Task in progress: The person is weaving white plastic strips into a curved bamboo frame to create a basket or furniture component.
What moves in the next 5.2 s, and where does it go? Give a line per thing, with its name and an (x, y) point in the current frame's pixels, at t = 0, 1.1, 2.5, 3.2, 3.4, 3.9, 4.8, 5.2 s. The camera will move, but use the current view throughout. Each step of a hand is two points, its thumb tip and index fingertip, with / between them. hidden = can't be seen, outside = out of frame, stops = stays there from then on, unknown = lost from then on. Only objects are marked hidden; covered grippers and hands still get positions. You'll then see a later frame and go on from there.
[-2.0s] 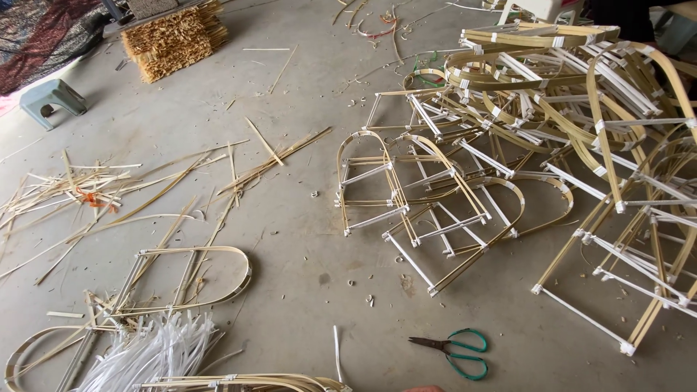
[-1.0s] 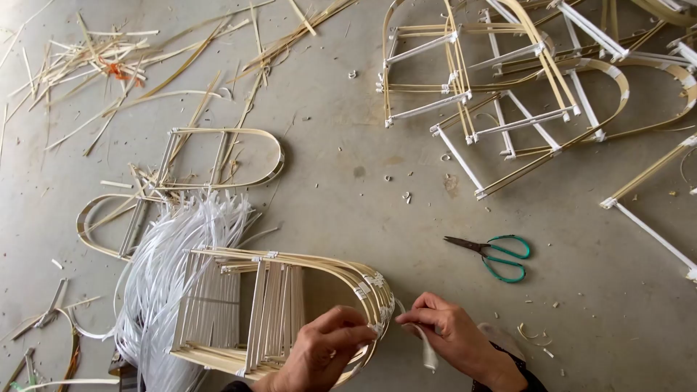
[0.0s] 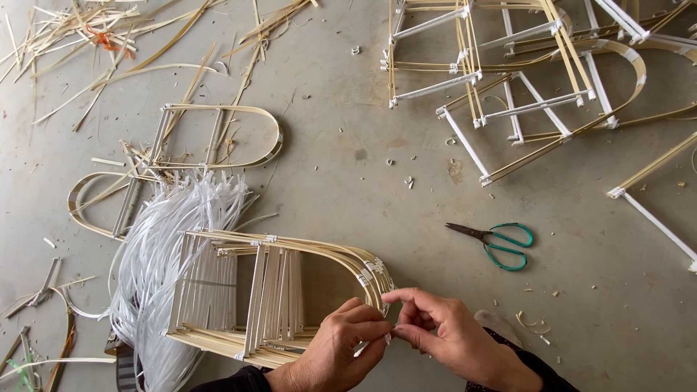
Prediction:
stack of arched bamboo frames: (278, 299) (278, 299) (289, 291) (296, 289) (296, 290) (297, 293) (287, 293) (284, 296)
white plastic strip: (207, 283) (207, 283) (226, 276) (233, 276) (231, 276) (232, 279) (222, 279) (215, 284)
white plastic strip: (386, 329) (387, 312) (397, 297) (396, 299) (399, 298) (399, 300) (397, 299) (382, 313)
left hand: (381, 343)/(391, 333) (362, 351)/(367, 339) (373, 335)/(369, 329) (363, 313)/(362, 290) (373, 295)/(381, 287) (371, 287)/(380, 281) (376, 328)/(367, 330) (377, 324)/(371, 313)
right hand: (398, 334)/(385, 301) (399, 305)/(401, 314) (398, 297)/(396, 299) (402, 300)/(399, 304) (403, 301)/(401, 300) (407, 302)/(397, 300) (405, 297)/(399, 298) (389, 316)/(384, 310)

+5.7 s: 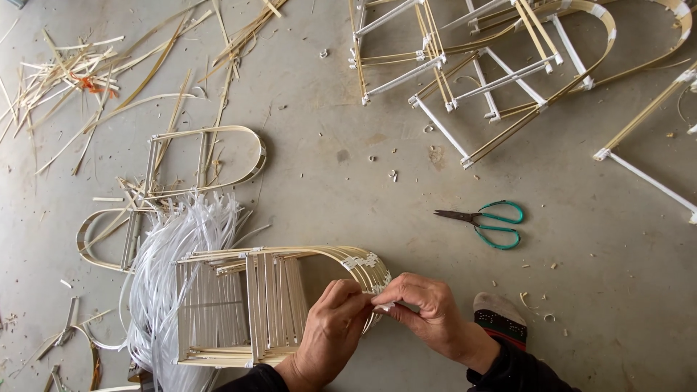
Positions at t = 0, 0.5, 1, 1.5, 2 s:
white plastic strip: (375, 303) (380, 295) (395, 308) (387, 295) (397, 259)
left hand: (371, 309)/(373, 299) (348, 285)/(356, 304) (368, 304)/(364, 322) (380, 299)/(379, 311) (393, 262)/(395, 267)
right hand: (382, 309)/(377, 301) (410, 293)/(408, 316) (405, 307)/(415, 311) (396, 296)/(390, 299) (392, 281)/(385, 268)

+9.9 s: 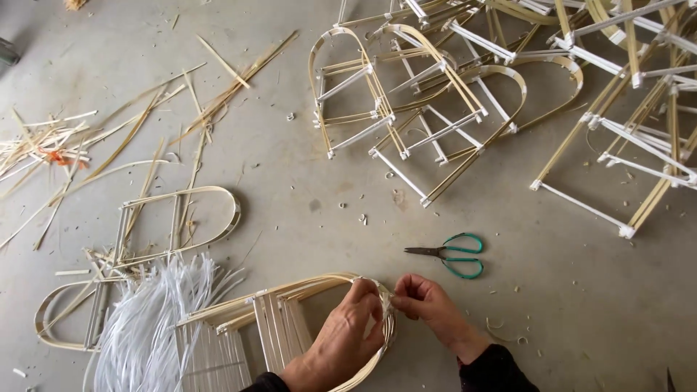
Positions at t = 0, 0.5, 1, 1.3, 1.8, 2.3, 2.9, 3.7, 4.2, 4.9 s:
stack of arched bamboo frames: (285, 338) (301, 328) (326, 287) (330, 290) (335, 281) (336, 280) (290, 285) (282, 265) (270, 301) (283, 305)
white plastic strip: (388, 299) (400, 287) (288, 175) (275, 191) (280, 190) (281, 190) (244, 192) (233, 245) (219, 306) (210, 341)
left hand: (381, 327)/(377, 316) (291, 278)/(292, 268) (277, 285)/(280, 294) (281, 277)/(256, 267) (273, 227)/(268, 222) (271, 229)/(274, 221) (225, 237)/(231, 213) (174, 318)/(227, 301) (220, 344)/(262, 301) (249, 343)/(272, 301)
right hand: (394, 298)/(401, 297) (436, 274)/(431, 269) (452, 271)/(445, 267) (430, 226)/(421, 223) (314, 204)/(323, 180) (316, 202)/(325, 198) (317, 164)/(319, 155) (331, 199)/(334, 195) (279, 306)/(263, 164) (268, 382)/(203, 305)

